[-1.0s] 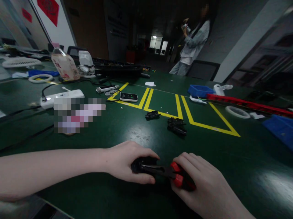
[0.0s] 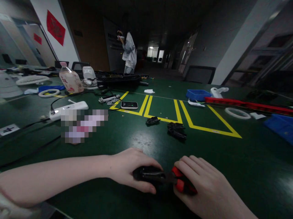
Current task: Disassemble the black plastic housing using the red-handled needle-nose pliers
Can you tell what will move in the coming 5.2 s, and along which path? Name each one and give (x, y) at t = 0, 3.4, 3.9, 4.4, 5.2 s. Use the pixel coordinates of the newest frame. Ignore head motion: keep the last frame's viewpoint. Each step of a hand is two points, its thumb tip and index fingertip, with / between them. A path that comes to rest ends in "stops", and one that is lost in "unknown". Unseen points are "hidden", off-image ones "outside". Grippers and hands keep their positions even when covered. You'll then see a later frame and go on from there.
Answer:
red-handled needle-nose pliers: (176, 178) (174, 164) (173, 163) (175, 165) (173, 177)
black plastic housing: (146, 175) (147, 174) (147, 174) (147, 174) (143, 168)
right hand: (181, 178)/(175, 174) (168, 169)/(172, 164) (168, 168)/(171, 163) (171, 170)/(172, 162) (166, 181)/(173, 171)

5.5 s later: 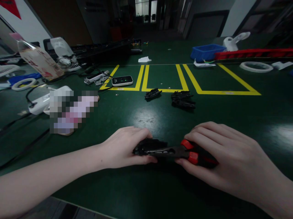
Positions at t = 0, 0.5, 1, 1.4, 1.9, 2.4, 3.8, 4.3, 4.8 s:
red-handled needle-nose pliers: (185, 152) (182, 153) (183, 152) (181, 152) (181, 148) stops
black plastic housing: (150, 147) (151, 150) (152, 152) (152, 153) (152, 156) (152, 158) (149, 153) stops
left hand: (158, 161)/(151, 145) (160, 166)/(146, 148) (162, 167)/(145, 148) (162, 168)/(145, 148) (161, 173)/(145, 150) (163, 180)/(146, 153) (161, 166)/(142, 150) (162, 168)/(143, 150) (161, 164)/(143, 149)
right hand: (179, 157)/(186, 146) (179, 156)/(183, 147) (179, 156)/(184, 146) (175, 160)/(183, 145) (184, 149)/(182, 141) (183, 143)/(178, 139) (184, 140)/(176, 139) (186, 141)/(178, 139) (184, 141)/(178, 140)

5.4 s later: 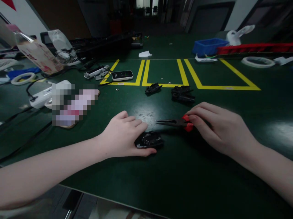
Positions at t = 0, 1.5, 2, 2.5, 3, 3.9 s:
red-handled needle-nose pliers: (185, 123) (221, 112) (216, 120) (194, 124) (196, 117) (202, 138)
black plastic housing: (149, 141) (148, 146) (148, 146) (148, 146) (148, 146) (139, 140)
left hand: (156, 150)/(139, 135) (159, 128)/(155, 113) (207, 138)/(220, 102) (186, 138)/(218, 88) (141, 167)/(159, 116) (152, 160)/(153, 134)
right hand: (189, 116)/(185, 118) (240, 114)/(244, 98) (256, 142)/(283, 76) (190, 139)/(213, 95) (194, 131)/(214, 86) (235, 165)/(220, 111)

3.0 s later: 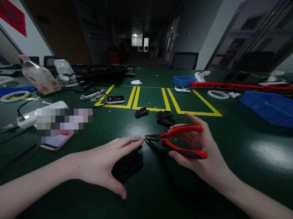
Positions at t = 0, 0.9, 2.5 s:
red-handled needle-nose pliers: (170, 139) (173, 157) (170, 156)
black plastic housing: (128, 165) (124, 160) (126, 151)
left hand: (126, 190)/(144, 137) (136, 181)/(138, 154) (145, 171)/(139, 142)
right hand: (169, 151)/(181, 116) (189, 178)/(183, 136) (189, 168)/(188, 138)

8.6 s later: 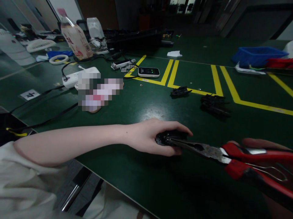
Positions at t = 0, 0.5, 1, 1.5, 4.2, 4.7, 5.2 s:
red-handled needle-nose pliers: (234, 155) (232, 154) (229, 153) (230, 154) (225, 157) stops
black plastic housing: (170, 138) (169, 142) (170, 143) (170, 145) (171, 154) (171, 157) (171, 158)
left hand: (180, 156)/(192, 136) (184, 165)/(195, 143) (184, 164)/(195, 144) (184, 171)/(197, 147) (177, 183)/(199, 160) (176, 187)/(197, 164) (175, 187)/(196, 163)

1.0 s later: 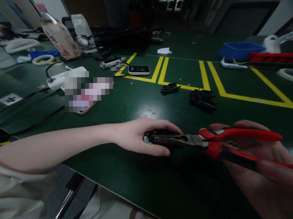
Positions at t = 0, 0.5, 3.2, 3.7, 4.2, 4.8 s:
red-handled needle-nose pliers: (213, 142) (214, 144) (210, 147) stops
black plastic housing: (159, 138) (159, 140) (161, 149) (160, 152) stops
left hand: (171, 157)/(183, 137) (172, 164)/(185, 140) (166, 176)/(186, 152) (165, 180)/(185, 156) stops
right hand: (251, 149)/(234, 127) (253, 151)/(236, 125) (237, 138)/(219, 125) unknown

